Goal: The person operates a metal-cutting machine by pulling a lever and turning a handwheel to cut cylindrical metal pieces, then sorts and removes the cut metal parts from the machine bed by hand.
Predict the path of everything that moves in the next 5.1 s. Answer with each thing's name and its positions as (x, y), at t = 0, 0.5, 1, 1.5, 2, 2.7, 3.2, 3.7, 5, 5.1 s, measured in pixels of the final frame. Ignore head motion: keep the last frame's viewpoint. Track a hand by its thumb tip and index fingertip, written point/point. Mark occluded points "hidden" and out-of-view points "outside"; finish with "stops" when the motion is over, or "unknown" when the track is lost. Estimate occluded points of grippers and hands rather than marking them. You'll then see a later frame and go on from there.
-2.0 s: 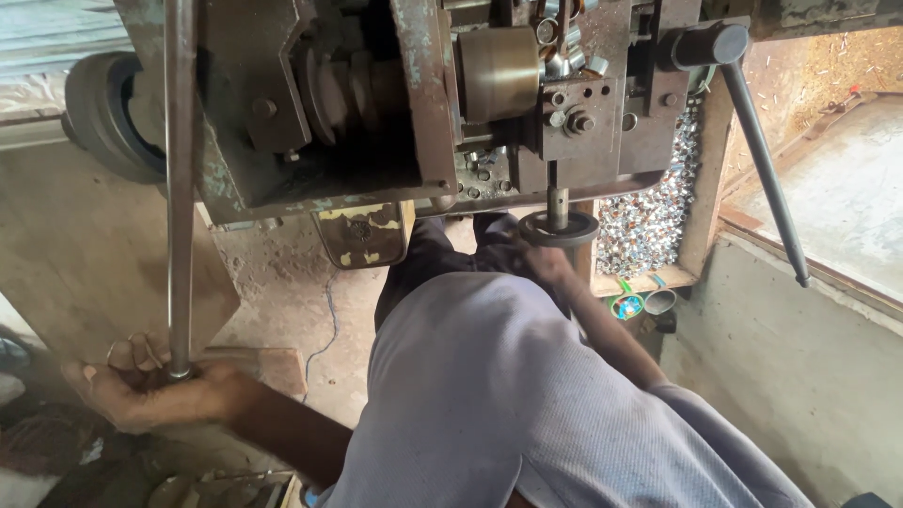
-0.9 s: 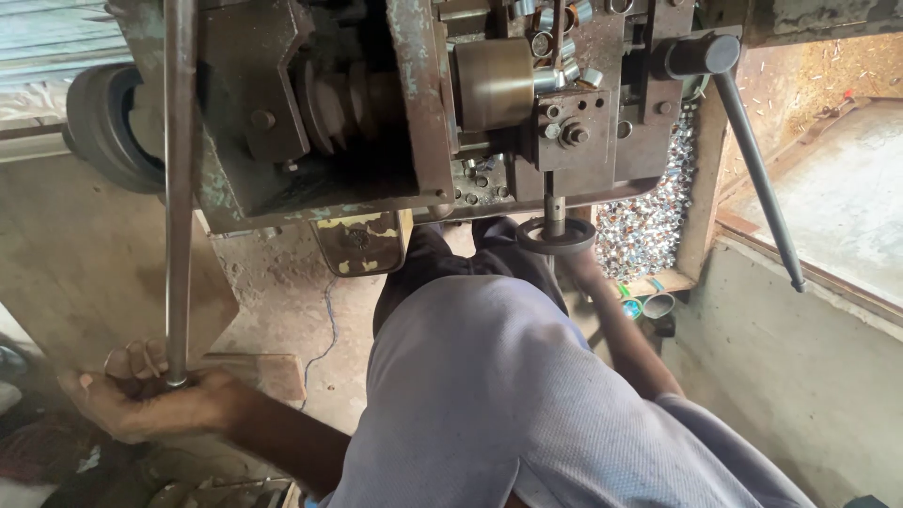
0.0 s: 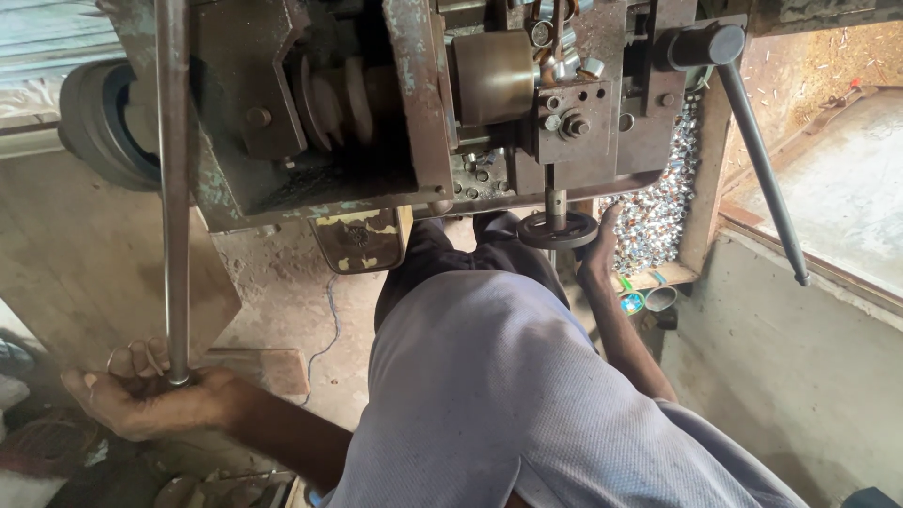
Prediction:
left hand: (94, 388)/(67, 355) (96, 379)/(81, 352) (166, 370)/(122, 374) (196, 377)/(89, 371) (134, 401)/(89, 363) (146, 388)/(91, 371) (157, 377)/(95, 375) (90, 395)/(68, 365) (101, 398)/(77, 360) (107, 397)/(84, 358)
right hand: (620, 212)/(575, 216) (558, 234)/(553, 233) (548, 234)/(536, 224) (556, 233)/(551, 219) (622, 214)/(578, 218) (569, 229)/(549, 241) (542, 271)/(526, 246) (512, 257)/(515, 240) (622, 212)/(575, 223) (598, 222)/(565, 227)

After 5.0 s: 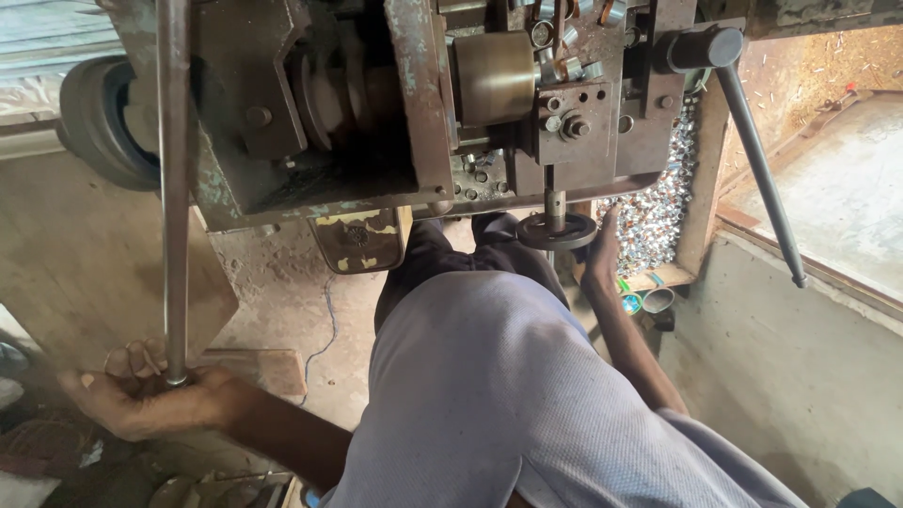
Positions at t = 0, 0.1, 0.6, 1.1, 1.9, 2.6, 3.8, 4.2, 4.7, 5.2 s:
left hand: (96, 399)/(72, 360) (102, 398)/(80, 358) (151, 357)/(102, 365) (91, 400)/(67, 358) (106, 411)/(103, 352) (145, 387)/(94, 372) (81, 395)/(56, 353) (90, 389)/(68, 357) (94, 390)/(73, 359) (147, 382)/(91, 377)
right hand: (619, 214)/(573, 225) (596, 223)/(563, 229) (563, 266)/(542, 256) (521, 253)/(518, 245) (624, 214)/(579, 216) (541, 234)/(529, 246) (548, 238)/(544, 224) (619, 217)/(576, 221) (620, 214)/(577, 219) (578, 240)/(569, 236)

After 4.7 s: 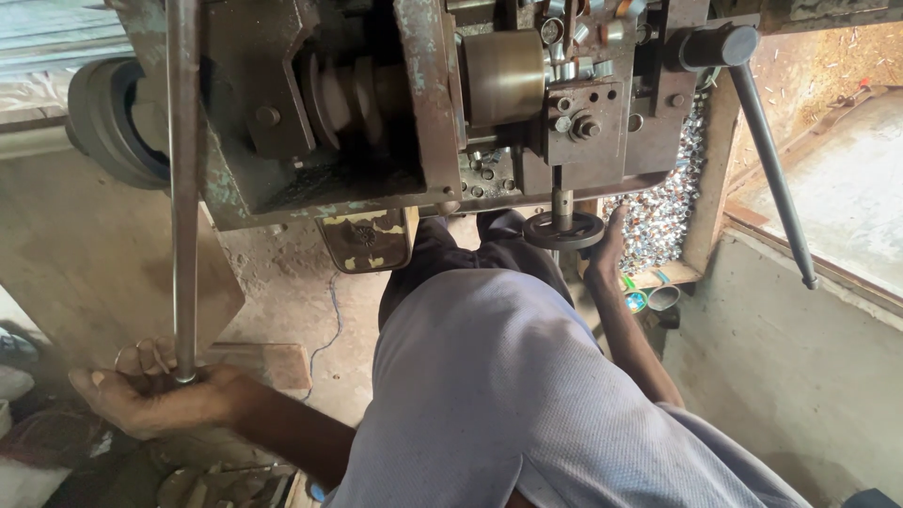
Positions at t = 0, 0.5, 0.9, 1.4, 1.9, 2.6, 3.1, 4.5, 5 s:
left hand: (102, 385)/(81, 353) (153, 377)/(99, 372) (194, 344)/(127, 378) (155, 388)/(102, 365) (141, 380)/(103, 368) (153, 382)/(115, 367) (152, 365)/(111, 372) (120, 394)/(95, 357) (152, 368)/(110, 368)
right hand: (626, 212)/(582, 217) (583, 238)/(574, 234) (557, 248)/(537, 228) (579, 230)/(577, 227) (629, 213)/(583, 216) (563, 232)/(563, 215) (529, 257)/(528, 248) (623, 213)/(578, 225) (608, 219)/(572, 227)

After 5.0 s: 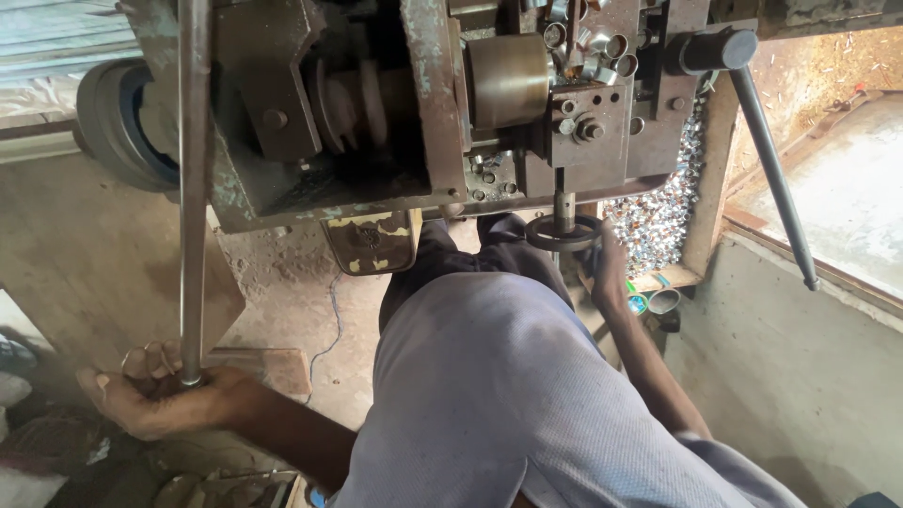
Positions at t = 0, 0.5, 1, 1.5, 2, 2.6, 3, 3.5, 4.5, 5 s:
left hand: (154, 372)/(111, 372) (156, 370)/(112, 373) (178, 393)/(92, 377) (150, 377)/(99, 371) (99, 387)/(82, 358) (155, 383)/(106, 375) (174, 357)/(108, 381) (131, 393)/(103, 368) (103, 385)/(79, 354) (142, 382)/(107, 362)
right hand: (608, 221)/(573, 230) (569, 263)/(556, 259) (540, 235)/(536, 223) (556, 246)/(545, 245) (627, 214)/(581, 219) (553, 239)/(549, 234) (523, 250)/(525, 235) (570, 257)/(553, 263) (622, 216)/(572, 224) (557, 236)/(554, 238)

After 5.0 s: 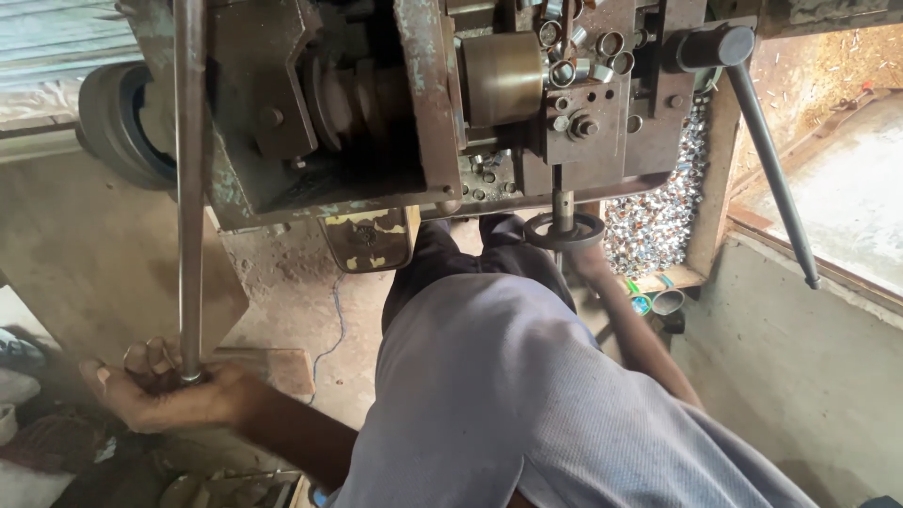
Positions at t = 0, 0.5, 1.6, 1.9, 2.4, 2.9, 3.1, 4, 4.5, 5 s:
left hand: (149, 381)/(115, 362) (196, 366)/(131, 387) (108, 385)/(86, 351) (113, 394)/(87, 359) (136, 377)/(99, 358) (188, 355)/(127, 378) (145, 397)/(87, 364) (116, 381)/(93, 349) (109, 375)/(104, 350) (171, 365)/(120, 372)
right hand: (561, 236)/(558, 237) (553, 235)/(531, 228) (628, 217)/(582, 221) (626, 214)/(575, 222) (558, 242)/(550, 239) (557, 243)/(534, 233) (532, 252)/(529, 241) (633, 213)/(587, 215) (559, 234)/(543, 244) (545, 255)/(537, 246)

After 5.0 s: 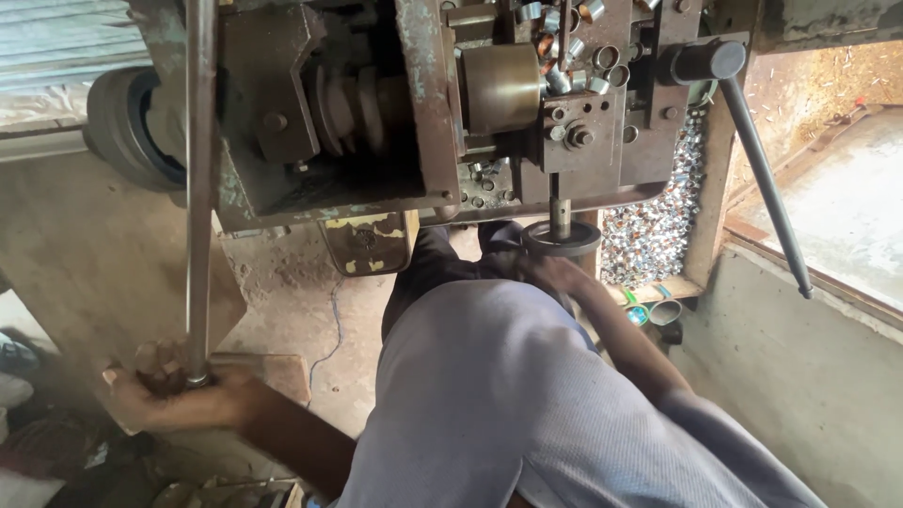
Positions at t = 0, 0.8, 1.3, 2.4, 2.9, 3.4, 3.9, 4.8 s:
left hand: (172, 366)/(120, 373) (102, 389)/(83, 360) (110, 384)/(89, 352) (185, 349)/(132, 369) (106, 385)/(84, 355) (113, 397)/(87, 353) (118, 392)/(89, 350) (188, 352)/(136, 377)
right hand: (543, 261)/(535, 252) (539, 253)/(537, 238) (628, 219)/(583, 221) (552, 251)/(539, 242) (580, 251)/(572, 242) (618, 220)/(577, 229) (624, 217)/(576, 223) (553, 246)/(544, 236)

